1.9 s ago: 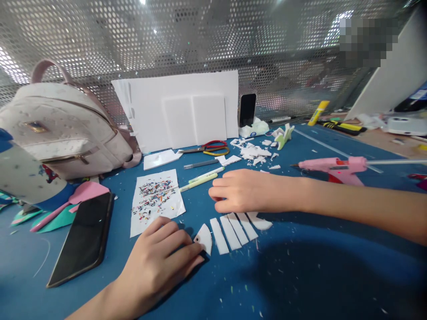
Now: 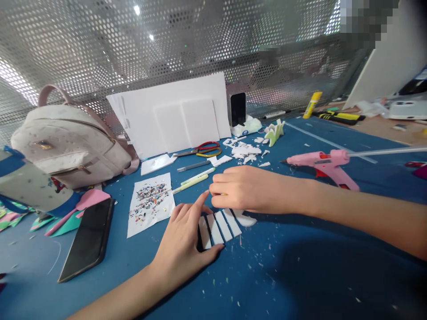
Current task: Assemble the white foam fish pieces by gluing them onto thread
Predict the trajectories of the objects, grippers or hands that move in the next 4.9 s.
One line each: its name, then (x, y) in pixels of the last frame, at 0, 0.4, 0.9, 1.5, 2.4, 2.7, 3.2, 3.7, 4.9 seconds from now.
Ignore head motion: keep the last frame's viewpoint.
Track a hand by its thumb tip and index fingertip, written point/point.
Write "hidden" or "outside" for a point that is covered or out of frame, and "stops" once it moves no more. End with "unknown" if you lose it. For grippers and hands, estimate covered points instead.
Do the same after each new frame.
left hand: (216, 241)/(211, 193) (217, 241)/(212, 195) (218, 242)/(212, 194) (227, 237)/(221, 206) (237, 232)/(229, 204) (238, 232)/(230, 205) (233, 233)/(225, 209) (234, 234)/(229, 209) (244, 232)/(237, 207)
right hand: (219, 200)/(221, 204) (221, 202)/(221, 205) (220, 202)/(220, 204) (222, 201)/(223, 203) (228, 197)/(227, 201) (229, 197)/(229, 202) (227, 200)/(227, 204) (227, 201)/(229, 204) (233, 197)/(237, 202)

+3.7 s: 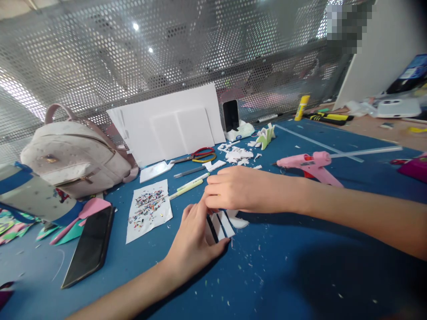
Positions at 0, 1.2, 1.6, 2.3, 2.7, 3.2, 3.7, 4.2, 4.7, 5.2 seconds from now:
left hand: (223, 236)/(218, 212) (234, 234)/(225, 210) (231, 234)/(225, 208) (231, 235)/(219, 201) (238, 232)/(229, 205) (240, 227)/(234, 211) (239, 231)/(228, 202) (234, 232)/(226, 207) (228, 224)/(219, 199) (182, 212)/(190, 220)
right hand: (214, 205)/(217, 207) (219, 201)/(223, 205) (220, 198)/(222, 204) (221, 199)/(214, 204) (222, 200)/(224, 204) (223, 199)/(221, 205) (224, 198)/(226, 204) (224, 198)/(226, 203) (221, 196)/(218, 200) (212, 198)/(213, 201)

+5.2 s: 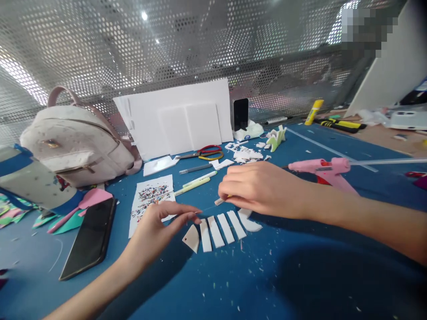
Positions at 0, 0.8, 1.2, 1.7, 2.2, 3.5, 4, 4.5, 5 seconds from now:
thin white thread: (209, 208) (218, 220) (223, 221) (223, 220) (215, 221) (217, 225) stops
left hand: (195, 210)/(203, 219) (203, 239)/(207, 226) (214, 249)/(218, 231) (198, 224)/(208, 231) (186, 226)/(189, 230) (183, 230)/(189, 231) (181, 228)/(187, 231) (183, 232)/(190, 230) (178, 237)/(190, 230)
right hand: (228, 198)/(229, 201) (234, 211)/(235, 216) (233, 210)/(234, 217) (245, 213)/(245, 218) (246, 209)/(246, 213) (252, 209)/(252, 212) (252, 207)/(252, 210) (254, 205)/(251, 207) (255, 204)/(252, 207)

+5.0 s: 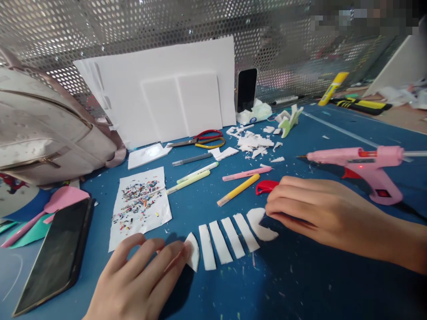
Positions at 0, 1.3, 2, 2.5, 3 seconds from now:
pink hot glue gun: (364, 164) (364, 164) (364, 164) (364, 164) (376, 175)
thin white thread: (225, 236) (225, 236) (220, 244) (221, 249) hidden
left hand: (169, 266)/(187, 250) (170, 268)/(187, 254) (170, 269)/(188, 260) (167, 269)/(186, 265) (163, 271)/(183, 268)
right hand: (276, 213)/(270, 215) (272, 213)/(268, 215) (315, 225)/(302, 221) (388, 181)/(379, 171) (373, 202)/(373, 213)

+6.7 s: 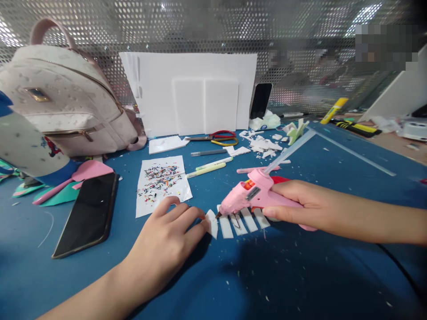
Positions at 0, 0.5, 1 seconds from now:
right hand: (257, 212)/(264, 227) (262, 220)/(248, 219) (261, 212)/(268, 221)

